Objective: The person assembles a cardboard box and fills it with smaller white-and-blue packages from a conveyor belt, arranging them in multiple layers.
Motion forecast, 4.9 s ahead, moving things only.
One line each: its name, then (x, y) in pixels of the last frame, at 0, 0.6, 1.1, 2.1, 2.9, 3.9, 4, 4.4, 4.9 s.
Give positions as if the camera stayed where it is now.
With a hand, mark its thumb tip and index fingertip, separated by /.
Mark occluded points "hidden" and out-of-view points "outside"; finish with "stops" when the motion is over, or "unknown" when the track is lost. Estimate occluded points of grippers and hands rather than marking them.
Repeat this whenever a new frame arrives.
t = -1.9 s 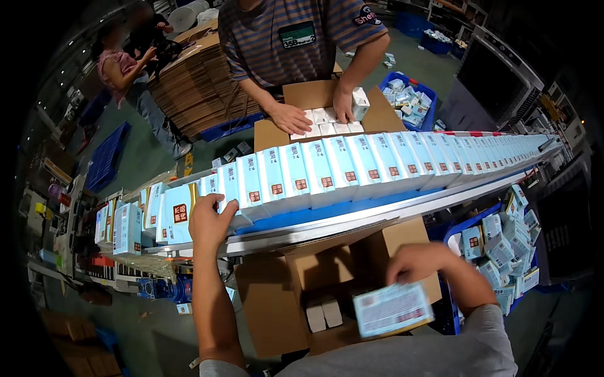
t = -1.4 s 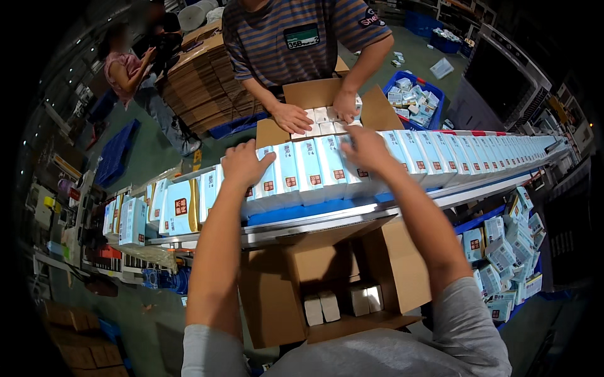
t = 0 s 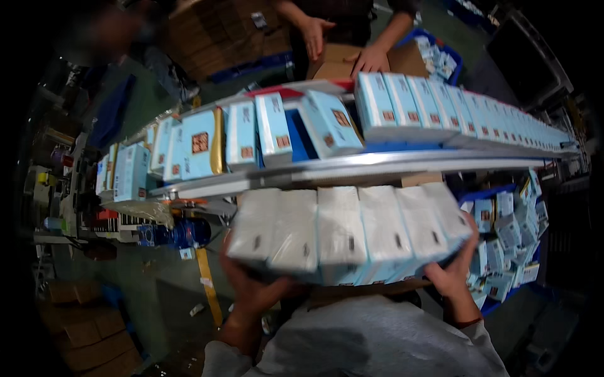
row of six tissue packs: (344, 231) (343, 227) (343, 229) (339, 229) (345, 243) (337, 233) (341, 232) (368, 231) (368, 231)
left hand: (288, 269)/(238, 229) (331, 226)/(324, 200) (329, 213)/(321, 212) (353, 263)/(341, 258) (345, 234)/(342, 214) (303, 158)/(296, 135) (317, 144)/(316, 117) (321, 116)/(310, 95) (326, 95)/(302, 101)
right hand: (422, 266)/(461, 211) (368, 220)/(374, 194) (359, 238)/(354, 216) (344, 230)/(343, 211) (355, 234)/(347, 221) (354, 221)/(356, 212) (350, 230)/(354, 220) (386, 118)/(402, 123) (384, 88)/(395, 84)

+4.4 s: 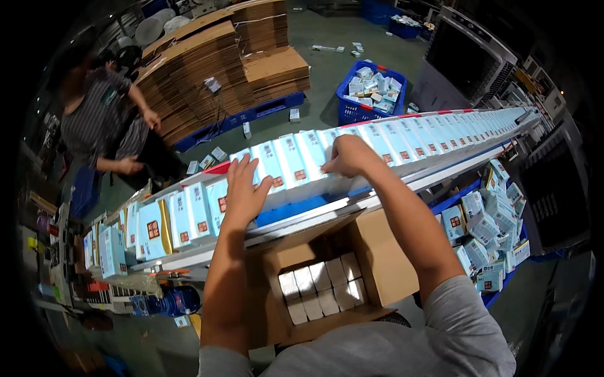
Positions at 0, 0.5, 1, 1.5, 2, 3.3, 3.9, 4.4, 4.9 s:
row of five tissue packs: (293, 166) (300, 167) (296, 177) (320, 278) (317, 257) (315, 259) (314, 259) (309, 255) (309, 255)
light blue tissue pack: hidden hidden hidden hidden (350, 244) (435, 134) hidden hidden hidden
light blue tissue pack: hidden hidden hidden hidden hidden hidden (366, 158) (354, 156) (356, 157)
left hand: (268, 181)/(255, 162) (270, 159)/(252, 167) (267, 196)/(232, 173) (293, 291)/(258, 271) (311, 286)/(294, 262) stops
right hand: (326, 169)/(342, 168) (321, 139)/(332, 131) (332, 169)/(350, 143) (358, 262)/(367, 235) (375, 241)/(369, 238) (460, 106)/(464, 110) (365, 170)/(370, 156) (354, 176)/(358, 166) (352, 173)/(352, 150)

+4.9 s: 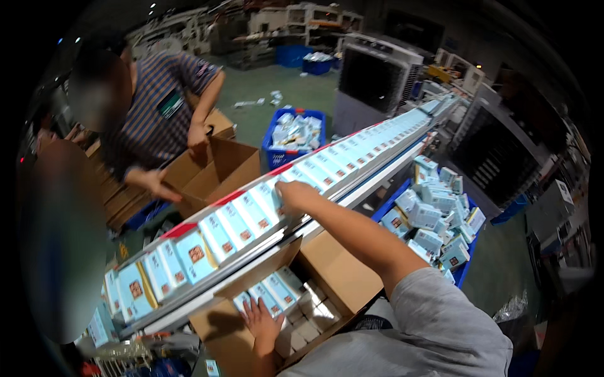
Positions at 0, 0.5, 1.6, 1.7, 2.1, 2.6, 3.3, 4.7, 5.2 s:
row of five tissue packs: (271, 294) (273, 296) (283, 299) (282, 301) (276, 292) stops
light blue tissue pack: (286, 195) (325, 239) (274, 288) stops
row of five tissue packs: hidden hidden (323, 170) (323, 170) (323, 170) (323, 170) (267, 202) (311, 334) (312, 335)
left hand: (282, 316)/(259, 299) (282, 315)/(261, 299) (284, 303)/(271, 284) (277, 298)/(265, 284) (289, 314)/(266, 297) (221, 312)/(219, 303) (239, 217)/(227, 217) (285, 337)/(286, 337) (284, 336)/(285, 334)
right hand: (284, 209)/(280, 190) (348, 235)/(330, 210) (285, 295)/(275, 279) (280, 294)/(272, 277) (287, 305)/(276, 280) (300, 250)/(297, 244) (290, 193)/(301, 169) (321, 324)/(316, 317) (320, 311)/(314, 318)

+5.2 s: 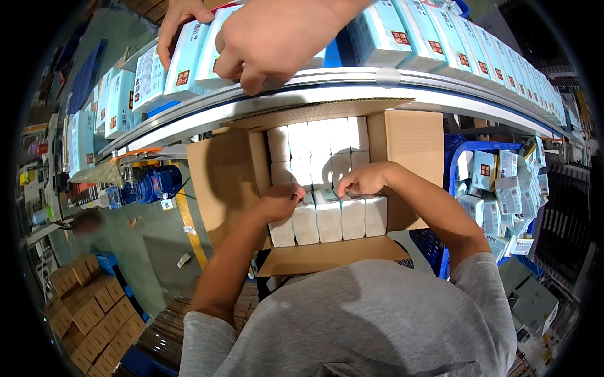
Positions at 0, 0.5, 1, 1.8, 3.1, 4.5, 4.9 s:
row of five tissue packs: (327, 219) (328, 218) (328, 218) (331, 216) (331, 216) (358, 216) (375, 219)
left hand: (297, 197)/(300, 195) (303, 196)/(300, 199) (304, 193)/(295, 197) (299, 190)/(289, 191) (293, 189)/(284, 187) (318, 191)/(305, 192) (336, 196)/(324, 193)
right hand: (355, 194)/(342, 197) (349, 196)/(347, 195) (342, 195)/(356, 192) (440, 117)/(447, 112) (520, 89)/(523, 89) (516, 81)/(522, 92) (522, 85)/(522, 88)

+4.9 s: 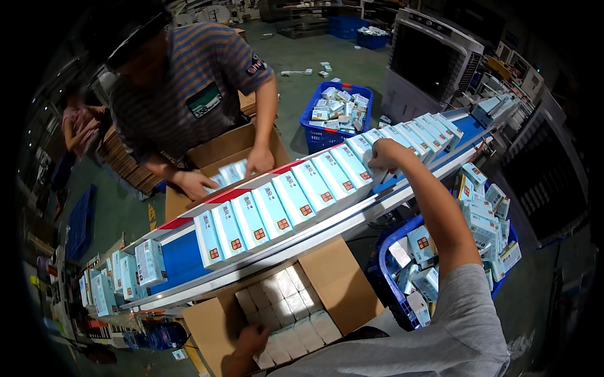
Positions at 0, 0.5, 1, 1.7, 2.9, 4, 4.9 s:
row of five tissue packs: (295, 339) (311, 339) (317, 338) stops
light blue tissue pack: (369, 157) (371, 158) (508, 67) (373, 66) hidden hidden hidden
light blue tissue pack: hidden hidden (359, 164) (359, 164) (276, 216) (339, 42) hidden
row of six tissue packs: hidden hidden hidden (270, 192) (270, 192) (270, 192) (351, 171)
left hand: (269, 330)/(264, 329) (279, 328)/(277, 330) (289, 328)/(285, 329) (285, 328)/(281, 328) (291, 327)/(287, 328) (288, 325)/(284, 327) (286, 326)/(280, 327)
right hand: (374, 165)/(379, 165) (376, 162)/(378, 163) (509, 110)/(523, 97) (328, 168)/(319, 157) (262, 228)/(255, 227) (375, 122)/(381, 111) (393, 169)/(385, 150)

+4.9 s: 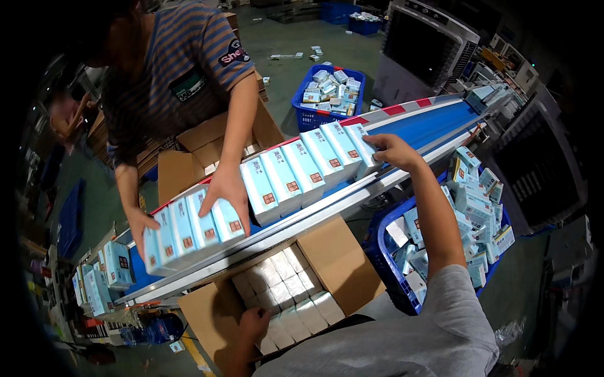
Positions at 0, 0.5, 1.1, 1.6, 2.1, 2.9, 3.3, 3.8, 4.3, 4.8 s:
row of six tissue packs: (311, 168) (281, 177) (239, 202) (222, 197) (275, 307) (280, 319) (285, 310) (295, 318) (295, 318) hidden
light blue tissue pack: hidden hidden hidden hidden (316, 296) (267, 282) (228, 296) (242, 289) (267, 298) (342, 294)
light blue tissue pack: hidden hidden hidden hidden hidden hidden hidden (430, 251) (430, 251) (413, 253)
light blue tissue pack: hidden hidden hidden hidden hidden hidden hidden (453, 260) (453, 260) (454, 228)
left hand: (270, 312)/(265, 313) (271, 312)/(266, 313) (206, 253)/(197, 245) (207, 225)/(189, 206) (247, 316)/(231, 301) (294, 317)/(287, 292) (225, 297)/(216, 290) (256, 298)/(243, 281) (271, 297)/(266, 285) (445, 232)/(450, 214)
right hand: (371, 158)/(364, 138) (312, 185)/(303, 175) (288, 194)/(282, 186) (288, 181)/(302, 133) (319, 284)/(324, 249) (274, 274)/(288, 253) (282, 295)/(292, 282) (388, 306)/(388, 302) (450, 262)/(459, 253) (439, 269)/(449, 253)

